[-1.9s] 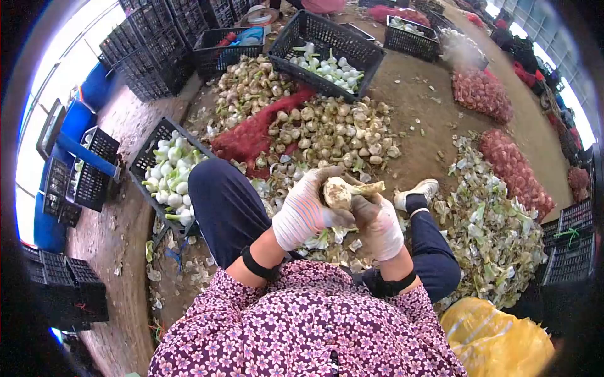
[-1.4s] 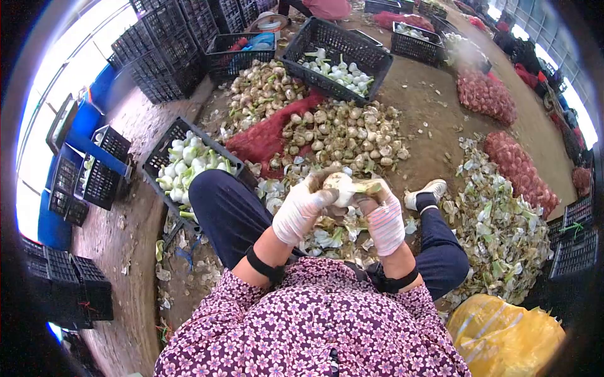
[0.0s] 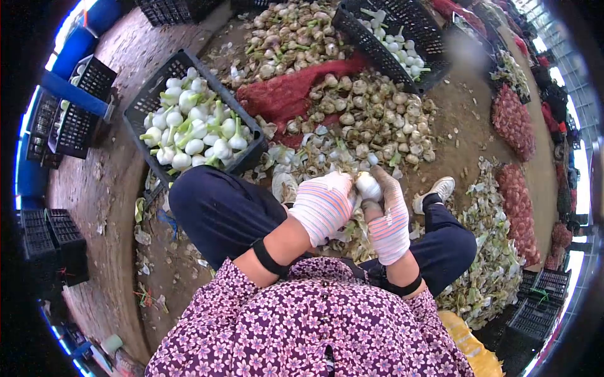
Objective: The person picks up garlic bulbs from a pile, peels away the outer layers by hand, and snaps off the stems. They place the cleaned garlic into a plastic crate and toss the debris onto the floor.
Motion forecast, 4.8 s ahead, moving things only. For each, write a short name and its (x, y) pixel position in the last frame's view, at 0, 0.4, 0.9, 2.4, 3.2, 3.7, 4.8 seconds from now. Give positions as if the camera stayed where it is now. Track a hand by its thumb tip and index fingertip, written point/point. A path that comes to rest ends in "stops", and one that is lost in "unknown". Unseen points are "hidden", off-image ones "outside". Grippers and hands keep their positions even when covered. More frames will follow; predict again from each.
garlic bulb: (368, 187) (352, 191) (379, 197) hidden hidden hidden hidden
garlic bulb: hidden hidden hidden (356, 158) (360, 191) (358, 183) (362, 206)
left hand: (351, 193)/(348, 183) (329, 172)/(335, 172) (303, 146)/(319, 139) (355, 159)/(346, 156) (375, 208)/(376, 168) (379, 195)/(371, 171) (384, 240)/(390, 193)
right hand: (371, 204)/(375, 172) (362, 211)/(364, 173) (383, 219)/(375, 189) (369, 154)/(366, 137) (388, 192)/(380, 183) (392, 197)/(391, 185) (391, 187)/(390, 181)

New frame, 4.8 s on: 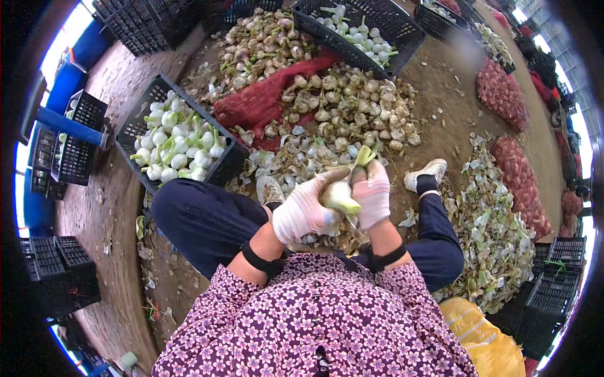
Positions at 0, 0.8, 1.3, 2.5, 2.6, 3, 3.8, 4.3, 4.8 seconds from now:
garlic bulb: (337, 195) (347, 183) (333, 179) (216, 147) (162, 131) stops
garlic bulb: hidden hidden hidden hidden hidden (328, 82) (329, 161) (320, 172) (322, 175)
left hand: (346, 220)/(348, 172) (329, 195)/(330, 179) (310, 171)/(315, 172) (293, 159)/(298, 159) (302, 168)/(305, 164) (313, 160)/(308, 158) (335, 181)/(326, 143) (333, 179)/(326, 162) (320, 173)/(326, 157)
right hand: (357, 170)/(356, 164) (341, 190)/(346, 166) (331, 191)/(329, 168) (264, 117)/(264, 87) (285, 88)/(289, 73) (332, 92)/(324, 85) (334, 156)/(334, 148) (339, 175)/(337, 163) (344, 164)/(340, 156)

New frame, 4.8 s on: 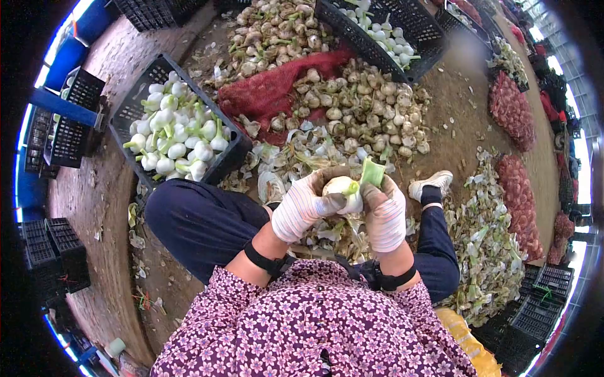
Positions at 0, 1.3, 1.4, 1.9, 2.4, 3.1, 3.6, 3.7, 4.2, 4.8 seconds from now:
garlic bulb: (341, 193) (355, 193) (354, 194) (342, 185) (342, 174) hidden hidden hidden hidden hidden
garlic bulb: hidden hidden hidden hidden hidden (348, 132) (334, 178) (340, 181) (339, 189) (338, 181)
left hand: (344, 197)/(346, 171) (333, 192)/(337, 186) (339, 198)/(341, 189) (319, 172)/(325, 172) (334, 172)/(334, 165) (319, 166)/(321, 163) (339, 172)/(325, 138) (347, 180)/(331, 139) (344, 197)/(346, 164) (342, 185)/(339, 164)
right hand: (366, 183)/(361, 173) (355, 208)/(359, 180) (356, 207)/(358, 178) (346, 199)/(345, 175) (344, 188)/(335, 173) (336, 129)/(341, 117) (362, 139)/(355, 137) (362, 153)/(356, 149) (359, 182)/(347, 177) (355, 186)/(355, 170)

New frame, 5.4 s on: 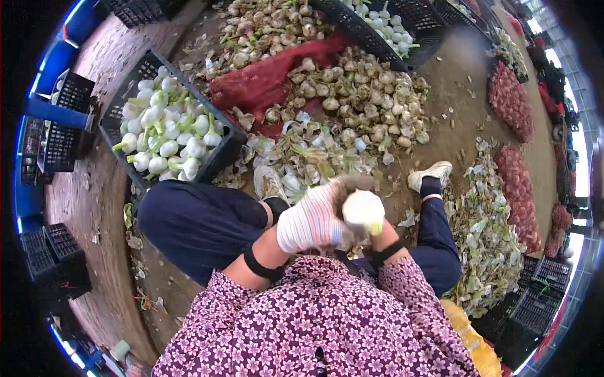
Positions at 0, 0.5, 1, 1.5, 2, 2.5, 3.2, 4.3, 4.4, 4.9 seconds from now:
garlic bulb: (362, 209) (357, 185) (341, 186) (345, 187) (330, 188) (140, 147) stops
garlic bulb: hidden hidden hidden hidden hidden (343, 103) (329, 167) (335, 179) (335, 182) (347, 181)
left hand: (364, 242)/(369, 181) (344, 204)/(346, 173) (321, 167)/(325, 166) (317, 163)/(323, 151) (307, 150)/(312, 153) (312, 163)/(318, 159) (343, 166)/(325, 133) (351, 198)/(343, 165) (351, 204)/(345, 168) (348, 205)/(344, 159)
right hand: (345, 186)/(343, 173) (363, 199)/(361, 169) (355, 193)/(348, 170) (349, 205)/(334, 181) (335, 182)/(319, 165) (336, 101)/(336, 101) (351, 147)/(340, 145) (361, 185)/(357, 172) (363, 177)/(357, 168) (358, 191)/(350, 170)

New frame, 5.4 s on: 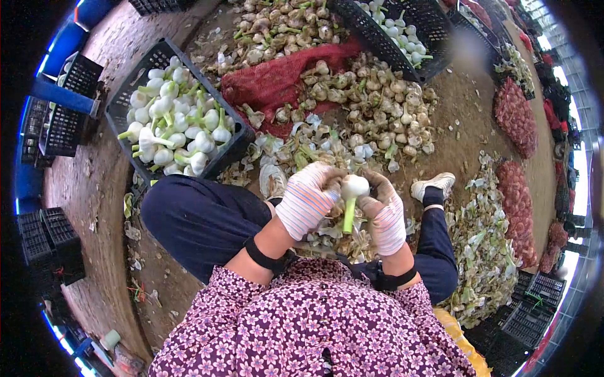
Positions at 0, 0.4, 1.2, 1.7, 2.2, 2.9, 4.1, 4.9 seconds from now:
garlic bulb: (355, 187) (354, 184) (329, 149) (151, 71) stops
garlic bulb: hidden hidden hidden (317, 90) (335, 133) (345, 182) (357, 186) (347, 180)
left hand: (336, 182)/(341, 174) (338, 182)/(334, 171) (301, 151)/(300, 144) (310, 151)/(315, 155) (322, 156)/(308, 138) (355, 203)/(350, 153) (365, 211)/(365, 162) (318, 167)/(327, 160)
right hand: (361, 199)/(362, 172) (359, 194)/(360, 167) (332, 148)/(325, 133) (317, 87)/(310, 81) (337, 127)/(335, 126) (366, 182)/(356, 162) (385, 205)/(370, 172) (368, 206)/(358, 177)

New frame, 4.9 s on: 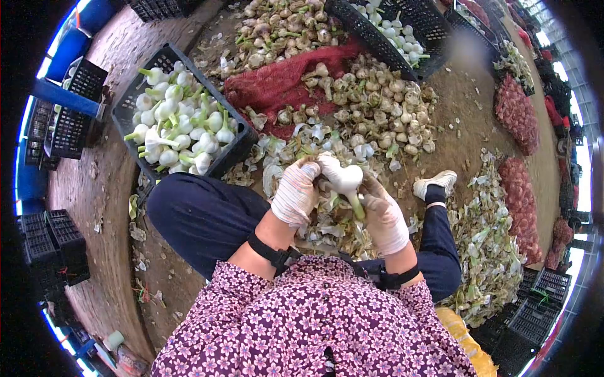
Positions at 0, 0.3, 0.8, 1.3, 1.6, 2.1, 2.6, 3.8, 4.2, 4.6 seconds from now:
garlic bulb: (348, 178) (357, 179) (322, 159) (149, 98) stops
garlic bulb: hidden hidden hidden hidden (316, 72) (322, 141) (346, 172) (360, 194) (366, 214) (370, 211)
left hand: (317, 163)/(326, 156) (272, 137)/(282, 133) (290, 150)/(294, 144) (319, 169)/(318, 165) (324, 164)/(322, 162) (334, 150)/(317, 127) (351, 189)/(351, 150) (355, 191)/(365, 181) (379, 229)/(379, 191) (383, 242)/(383, 189)
right hand: (366, 199)/(357, 172) (368, 189)/(354, 174) (324, 157)/(318, 148) (318, 105)/(323, 93) (320, 75)/(319, 64) (342, 141)/(329, 142) (364, 170)/(353, 165) (380, 203)/(379, 182) (392, 213)/(387, 193) (386, 209)/(378, 181)

